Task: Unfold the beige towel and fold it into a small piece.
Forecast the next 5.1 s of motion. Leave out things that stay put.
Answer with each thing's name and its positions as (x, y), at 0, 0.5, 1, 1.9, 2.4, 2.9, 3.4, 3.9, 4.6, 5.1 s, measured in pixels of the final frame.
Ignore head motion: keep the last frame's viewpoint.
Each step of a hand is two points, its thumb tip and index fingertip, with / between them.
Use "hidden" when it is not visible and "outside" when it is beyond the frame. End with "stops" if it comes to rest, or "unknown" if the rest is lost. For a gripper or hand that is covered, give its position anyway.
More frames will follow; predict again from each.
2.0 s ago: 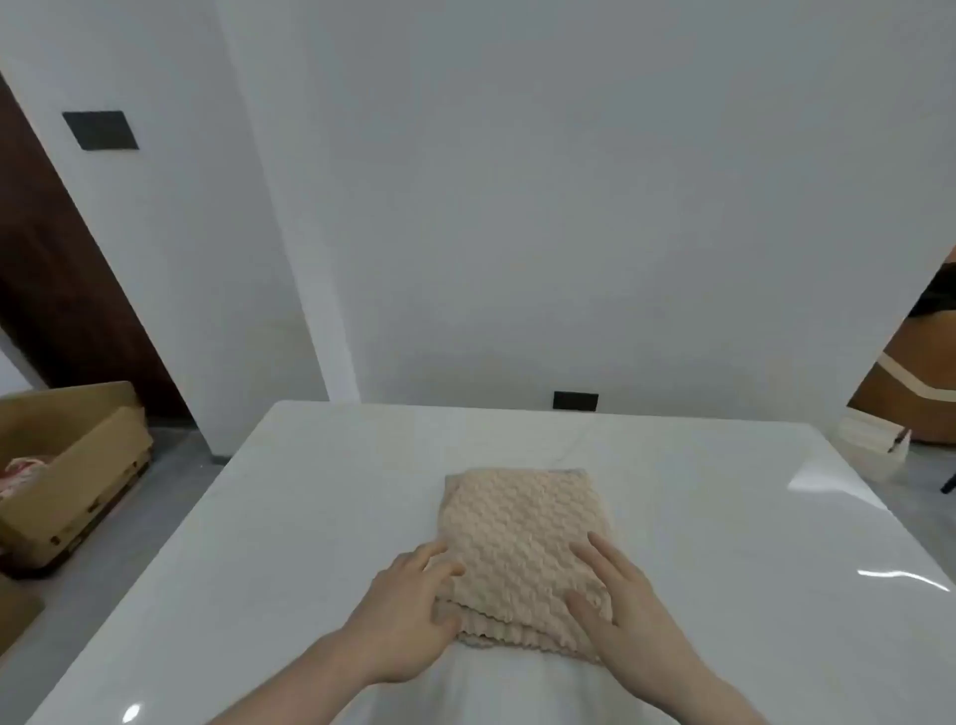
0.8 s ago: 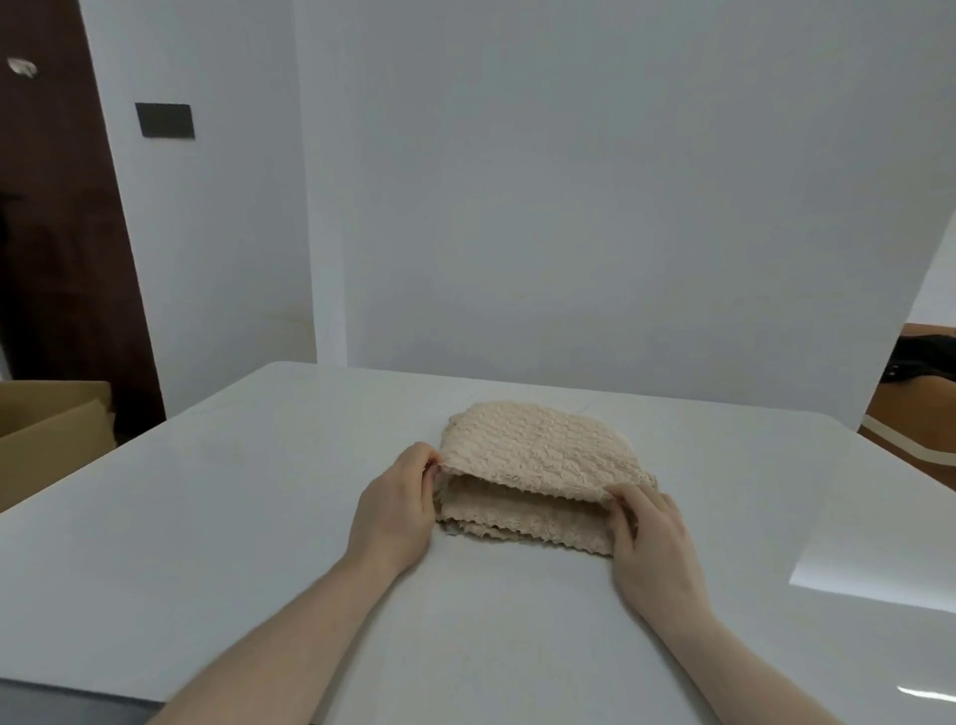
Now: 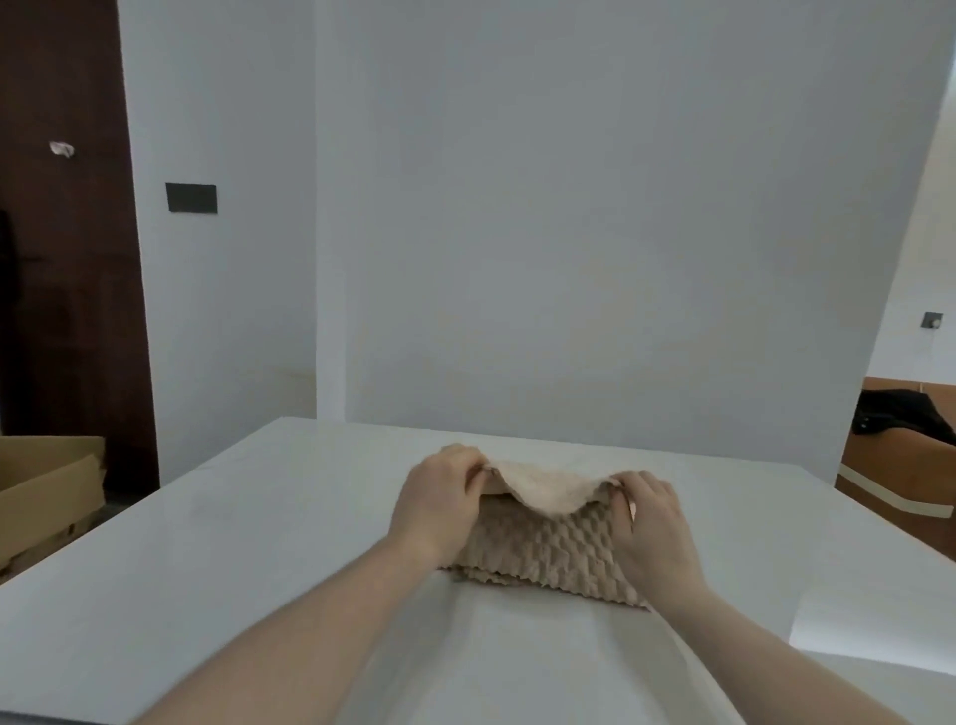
beige textured towel: (550, 489) (508, 494) (408, 620) (448, 608) (440, 646) (440, 660) (463, 653) (460, 651) (465, 650) (470, 642)
left hand: (485, 468)/(491, 473) (392, 346)/(395, 351) (305, 451)/(303, 460) (372, 484)/(379, 483) (322, 581)/(342, 582) (307, 695)/(311, 694) (467, 653)/(452, 589) (403, 618)/(388, 571) (358, 612)/(357, 576) (344, 602)/(350, 575)
right hand: (620, 495)/(604, 492) (643, 398)/(613, 383) (533, 460)/(521, 474) (553, 509)/(537, 503) (560, 625)/(544, 627) (557, 717)/(544, 724) (509, 644)/(516, 593) (532, 643)/(542, 588) (561, 632)/(574, 632) (485, 548)/(505, 529)

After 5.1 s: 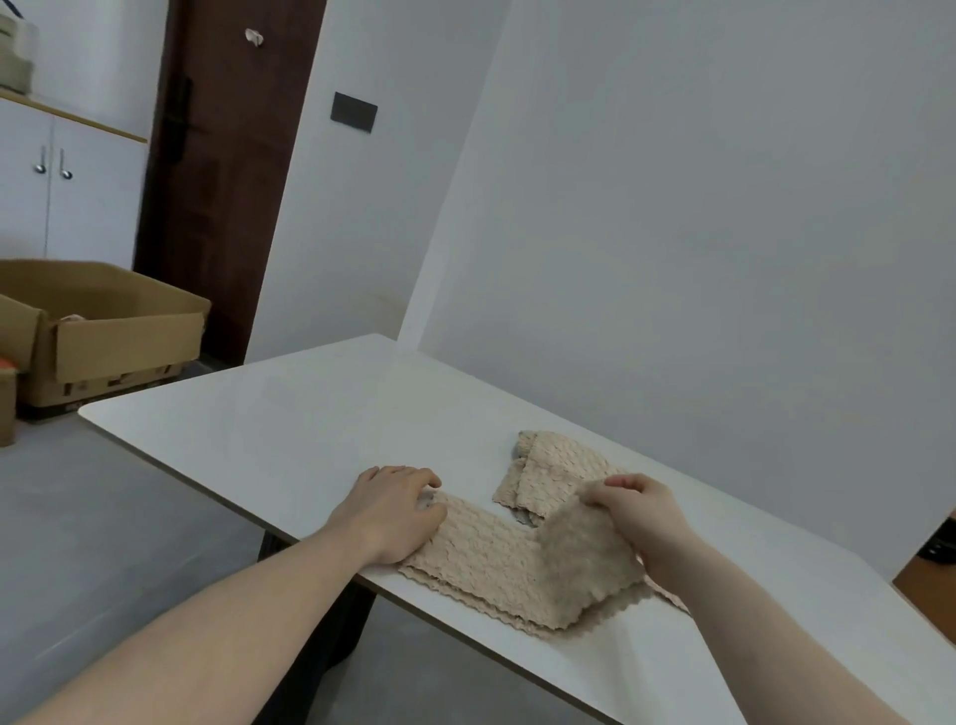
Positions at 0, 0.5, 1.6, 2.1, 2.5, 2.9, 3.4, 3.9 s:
beige textured towel: (535, 571) (475, 553) (472, 549) (471, 541) (490, 528) (502, 494) (626, 364) (910, 392)
left hand: (439, 496)/(441, 478) (432, 481)/(440, 488) (454, 512)/(469, 501) (438, 503)/(428, 516) (445, 514)/(433, 513) (460, 511)/(435, 515) (555, 404)/(533, 415) (777, 431)/(762, 427)
right hand: (576, 498)/(594, 490) (474, 475)/(488, 451) (499, 549)/(507, 513) (501, 553)/(513, 512) (500, 548)/(543, 500) (507, 536)/(545, 510) (629, 443)/(625, 444) (903, 466)/(875, 457)

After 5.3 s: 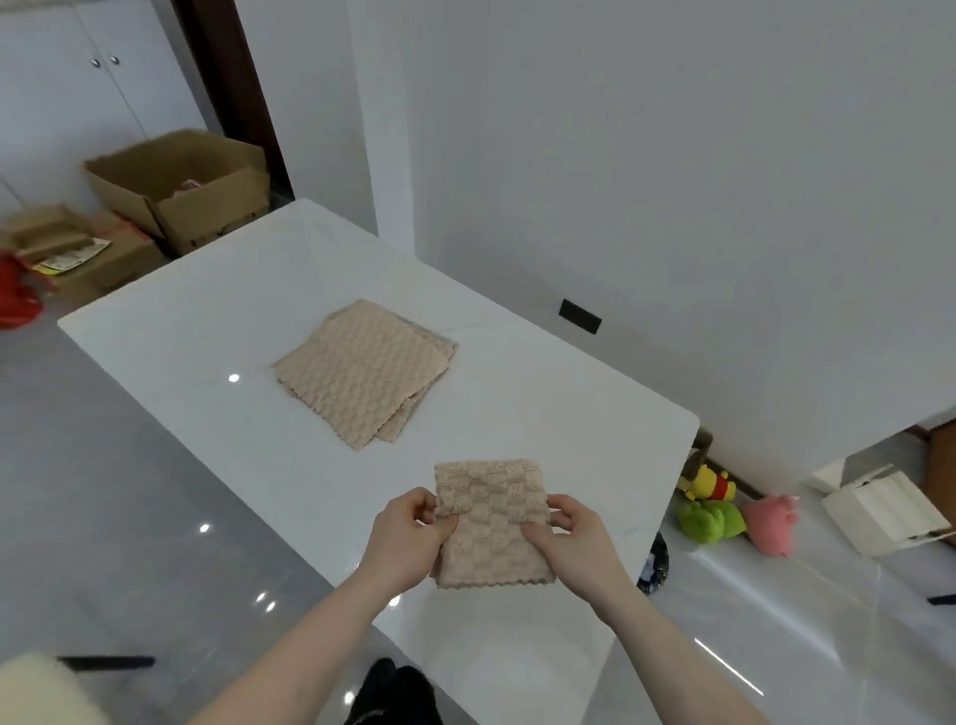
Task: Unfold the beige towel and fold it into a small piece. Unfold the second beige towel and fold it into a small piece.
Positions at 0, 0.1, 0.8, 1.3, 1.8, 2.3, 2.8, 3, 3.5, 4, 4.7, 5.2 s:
beige textured towel: (491, 523) (490, 525) (593, 485) (644, 437) stops
left hand: (455, 517)/(444, 525) (452, 522)/(447, 528) (569, 480)/(563, 463) (636, 443)/(622, 429) (630, 450)/(606, 431) (531, 562)/(522, 527) (456, 700)/(466, 671) (437, 706)/(441, 658) (387, 604)/(397, 554) (247, 512)/(276, 471) (177, 443)/(210, 408) (194, 366)/(229, 348)
right hand: (527, 525)/(528, 507) (528, 524)/(527, 505) (625, 479)/(623, 466) (674, 426)/(670, 410) (667, 453)/(653, 427) (617, 507)/(609, 466) outside/(524, 661) (522, 719)/(522, 656) (446, 628)/(459, 569) (304, 543)/(337, 494) (242, 467)/(279, 427) (240, 397)/(272, 373)

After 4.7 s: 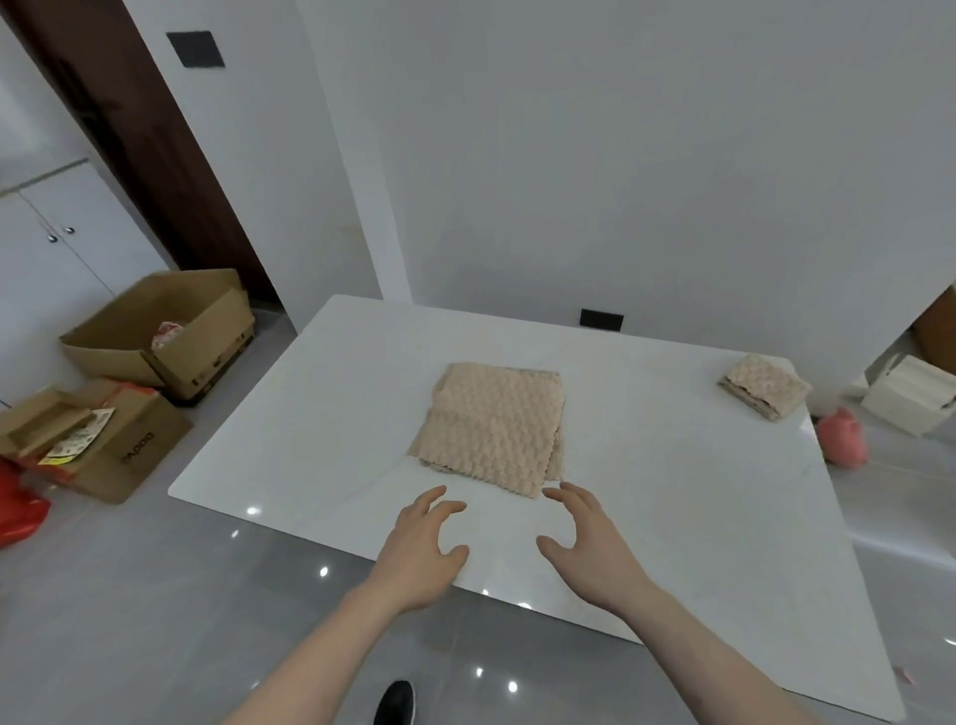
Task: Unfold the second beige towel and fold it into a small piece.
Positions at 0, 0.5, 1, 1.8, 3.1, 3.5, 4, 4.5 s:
beige textured towel: (491, 423) (491, 423) (491, 423) (491, 423) (494, 425) (488, 435) (434, 483) (458, 509)
left hand: (463, 542)/(464, 500) (391, 474)/(407, 447) (439, 478)/(449, 443) (418, 482)/(423, 473) (412, 480)/(417, 445) (396, 491)/(411, 460) (320, 466)/(320, 461) (345, 463)/(351, 464)
right hand: (544, 536)/(546, 488) (460, 484)/(472, 451) (490, 494)/(498, 467) (493, 499)/(503, 478) (514, 490)/(507, 487) (512, 511)/(501, 496) (460, 512)/(449, 511) (478, 494)/(471, 498)

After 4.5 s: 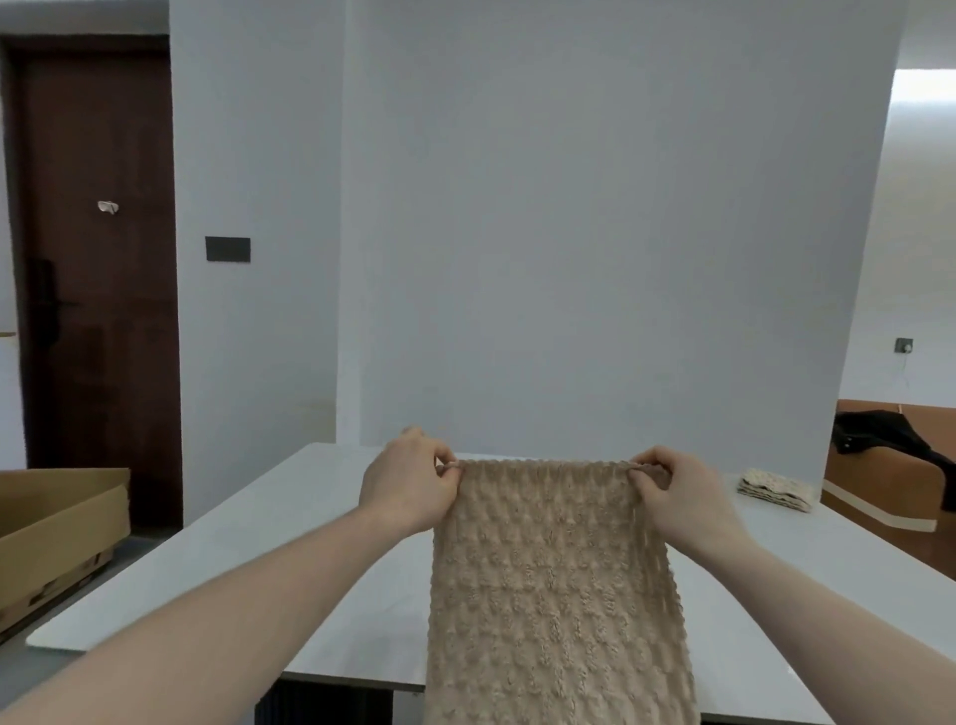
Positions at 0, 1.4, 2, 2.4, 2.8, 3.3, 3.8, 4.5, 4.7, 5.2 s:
beige textured towel: (556, 598) (538, 612) (536, 621) (546, 628) (550, 622) (551, 621) (548, 631) (527, 629) (535, 626) (515, 617)
left hand: (455, 457)/(456, 468) (455, 541)/(459, 545) (450, 627)/(451, 630) (524, 598)/(519, 570) (552, 615)/(534, 571) (549, 614)/(530, 569) (537, 619)/(516, 579) (428, 586)/(426, 575) (430, 588)/(427, 573) (426, 580)/(426, 560)
right hand: (636, 470)/(629, 475) (628, 573)/(619, 577) (641, 675)/(628, 682) (595, 614)/(592, 577) (574, 607)/(587, 573) (572, 606)/(584, 570) (571, 615)/(575, 574) (605, 604)/(614, 608) (607, 594)/(616, 602) (525, 538)/(533, 530)

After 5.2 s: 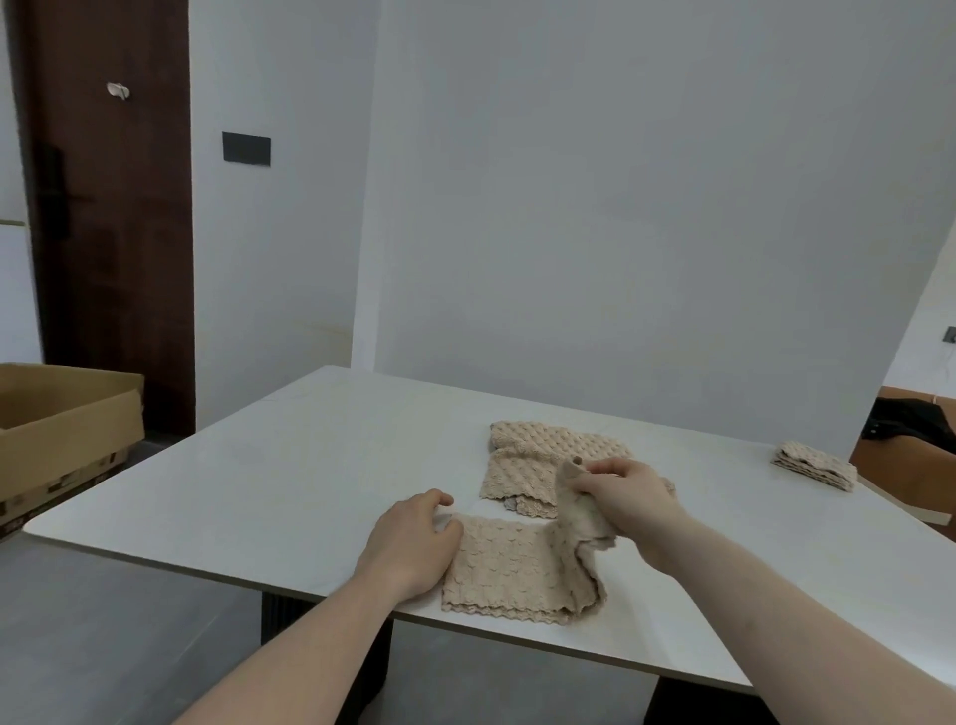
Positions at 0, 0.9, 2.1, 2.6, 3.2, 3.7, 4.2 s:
beige textured towel: (538, 562) (493, 557) (499, 560) (509, 559) (505, 551) (528, 463) (416, 358)
left hand: (454, 515)/(453, 495) (459, 530)/(443, 547) (458, 516)/(420, 551) (485, 530)/(463, 535) (456, 551)/(458, 526) (482, 443)/(475, 431) (370, 353)/(365, 323)
right hand: (570, 483)/(577, 476) (526, 551)/(527, 522) (542, 545)/(547, 529) (552, 558)/(560, 531) (546, 559)/(560, 516) (566, 475)/(572, 465) (453, 370)/(451, 370)

